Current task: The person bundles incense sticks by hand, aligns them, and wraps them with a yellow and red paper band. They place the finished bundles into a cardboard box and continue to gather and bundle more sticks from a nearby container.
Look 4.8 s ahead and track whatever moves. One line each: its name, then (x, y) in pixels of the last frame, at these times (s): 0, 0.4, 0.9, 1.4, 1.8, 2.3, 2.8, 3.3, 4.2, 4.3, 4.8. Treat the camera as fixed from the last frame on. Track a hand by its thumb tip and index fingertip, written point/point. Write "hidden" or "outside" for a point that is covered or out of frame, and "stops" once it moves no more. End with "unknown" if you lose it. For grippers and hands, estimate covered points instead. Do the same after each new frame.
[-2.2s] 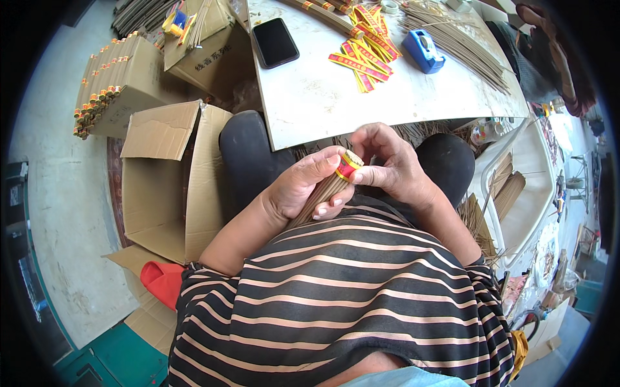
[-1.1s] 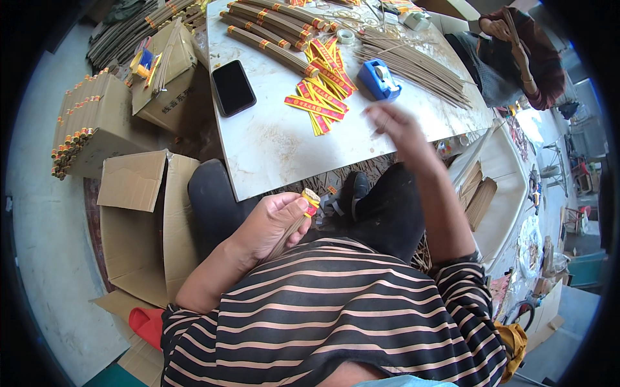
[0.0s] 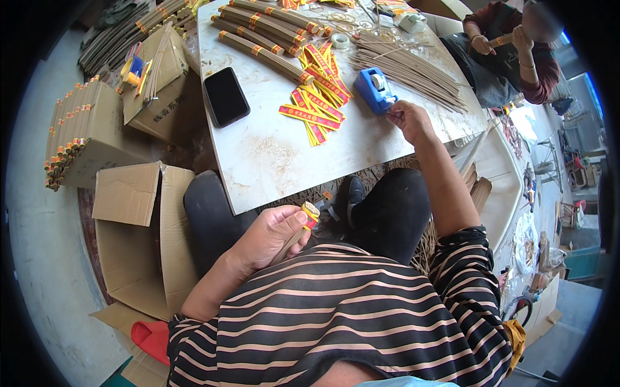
slim incense bundle with red and yellow bands: (290, 243) (288, 242) (277, 240) (268, 257) (276, 234) (279, 225) (277, 227) (267, 262) (263, 263) (237, 278) (113, 274)
left hand: (304, 212)/(311, 223) (302, 209)/(309, 224) (288, 203)/(298, 216) (295, 223)/(298, 221) (298, 232)/(297, 225) (297, 225)/(294, 216) (297, 229)/(298, 220) (274, 220)/(297, 227) (264, 207)/(312, 234) (227, 200)/(282, 220) (31, 249)/(46, 227)
right hand: (393, 104)/(394, 106) (391, 102)/(393, 106) (400, 105)/(398, 108) (309, 232)/(311, 232) (296, 232)/(302, 228) (292, 223)/(303, 219) (290, 225)/(307, 217) (290, 232)/(308, 221) (293, 213)/(289, 209) (296, 203)/(292, 198) (292, 194)/(294, 197)

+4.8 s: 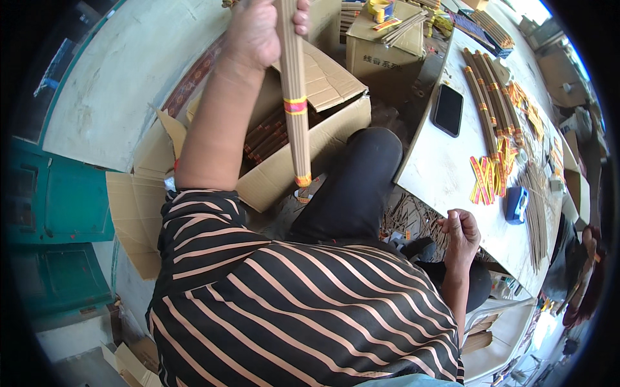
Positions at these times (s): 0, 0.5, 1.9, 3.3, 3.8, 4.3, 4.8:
slim incense bundle with red and yellow bands: (294, 97) (252, 110) hidden hidden hidden hidden hidden
black smartphone: (448, 110) (448, 110) (451, 111) (160, 147) (181, 173) (211, 185) (220, 187)
open cardboard packing box: (281, 135) (281, 135) (297, 91) (412, 117) stops
left hand: outside (263, 59)/(263, 66) (323, 58)/(325, 40) (130, 132)/(165, 101) (175, 158)/(185, 165) (202, 179)/(213, 178) (193, 165)/(195, 164)
right hand: (453, 212)/(448, 215) (433, 199)/(431, 203) (436, 125)/(466, 127) (336, 190)/(347, 143) (401, 180)/(413, 159) (479, 169)/(478, 165) (471, 186)/(473, 180)

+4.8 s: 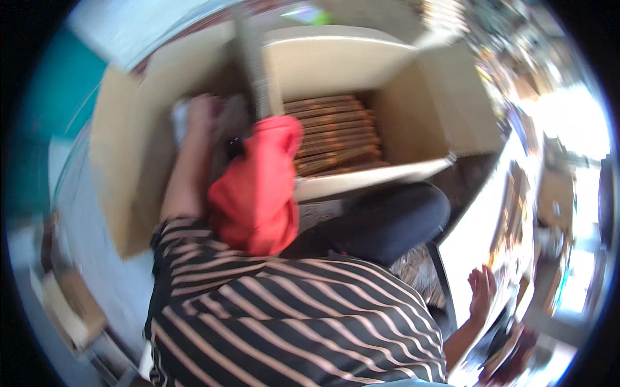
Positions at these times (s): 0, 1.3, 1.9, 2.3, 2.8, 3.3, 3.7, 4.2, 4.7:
left hand: (215, 106)/(217, 106) (461, 276)/(460, 274) (463, 309)/(461, 307) (463, 314)/(461, 312) (464, 306)/(462, 304) (464, 318)/(462, 315) (457, 328)/(468, 328) (455, 319)/(466, 326) (459, 318)/(467, 327)
right hand: (484, 272)/(483, 265) (416, 362)/(417, 367) (377, 353)/(377, 351) (365, 353)/(371, 351) outside (363, 372)/(361, 370) (409, 384)/(405, 383) (384, 375)/(381, 377) (379, 371)/(374, 374)

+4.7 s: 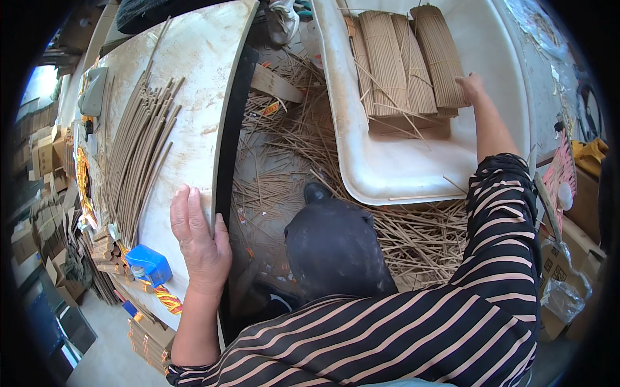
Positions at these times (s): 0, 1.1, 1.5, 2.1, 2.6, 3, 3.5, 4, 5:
thick rubber-banded bundle of incense sticks: (385, 65) (385, 65) (385, 65) (380, 61) (371, 62) (372, 61) (371, 61) (392, 51) outside
right hand: (454, 77)/(464, 77) (386, 74)/(384, 68) (385, 59)/(405, 57) (375, 59)/(401, 60) (364, 58)/(383, 52) (369, 52)/(389, 59) (364, 66)/(377, 56) (406, 48)/(398, 52) outside/(131, 171)

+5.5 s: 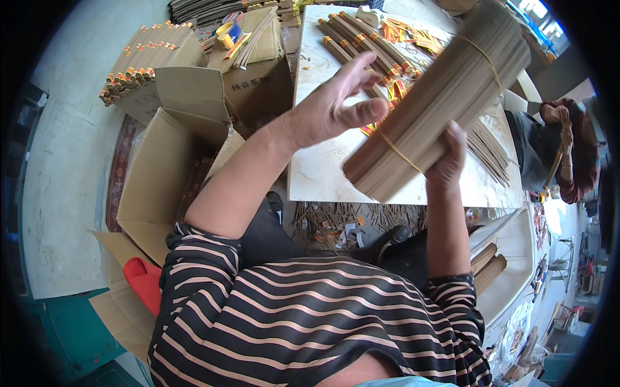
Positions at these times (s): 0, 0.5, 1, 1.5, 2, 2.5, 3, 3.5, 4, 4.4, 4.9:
thick rubber-banded bundle of incense sticks: (438, 103) (321, 41) (321, 49) (320, 48) (319, 43) (316, 42) (326, 37) (323, 35) (321, 49) (329, 55) (253, 51)
left hand: (385, 114)/(368, 56) (320, 50)/(323, 20) (310, 64)/(314, 38) (279, 51)/(278, 45) (284, 16)/(315, 18) (287, 22)/(307, 23) outside outside (251, 26)/(274, 26) (287, 46)/(313, 37) (291, 59)/(275, 45)
right hand: (450, 124)/(440, 101) (310, 71)/(338, 34) (311, 69)/(333, 37) (311, 70)/(330, 41) (324, 74)/(345, 50) (341, 24)/(322, 22) (365, 1)/(345, 9) (357, 2)/(339, 2) (393, 34)/(374, 32) (357, 43)/(335, 42) (275, 21)/(262, 41)

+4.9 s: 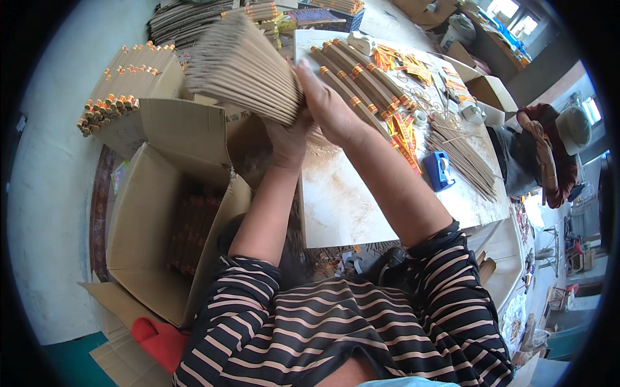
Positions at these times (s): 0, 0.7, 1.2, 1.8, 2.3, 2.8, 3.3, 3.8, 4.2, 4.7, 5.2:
thick rubber-banded bundle of incense sticks: (266, 87) (213, 115) (199, 118) (178, 127) (175, 124) (173, 124) (347, 85) (377, 103) (371, 100) (347, 82) (358, 96)
left hand: (311, 101)/(288, 81) (197, 112)/(202, 95) (197, 116)/(194, 101) (169, 125)/(166, 110) (168, 125)/(163, 108) (168, 124)/(162, 109) (354, 128)/(323, 68) (389, 144)/(358, 95) (364, 124)/(345, 82) (313, 90)/(339, 79) (315, 85)/(351, 73)
right hand: (304, 58)/(277, 76) (378, 165)/(367, 160) (357, 196)/(377, 180) (343, 134)/(362, 126) (289, 122)/(292, 113) (269, 139)/(266, 143) (377, 94)/(347, 85) (402, 115)/(369, 98) (399, 105)/(376, 91) (379, 70)/(342, 73) (381, 100)/(355, 88)

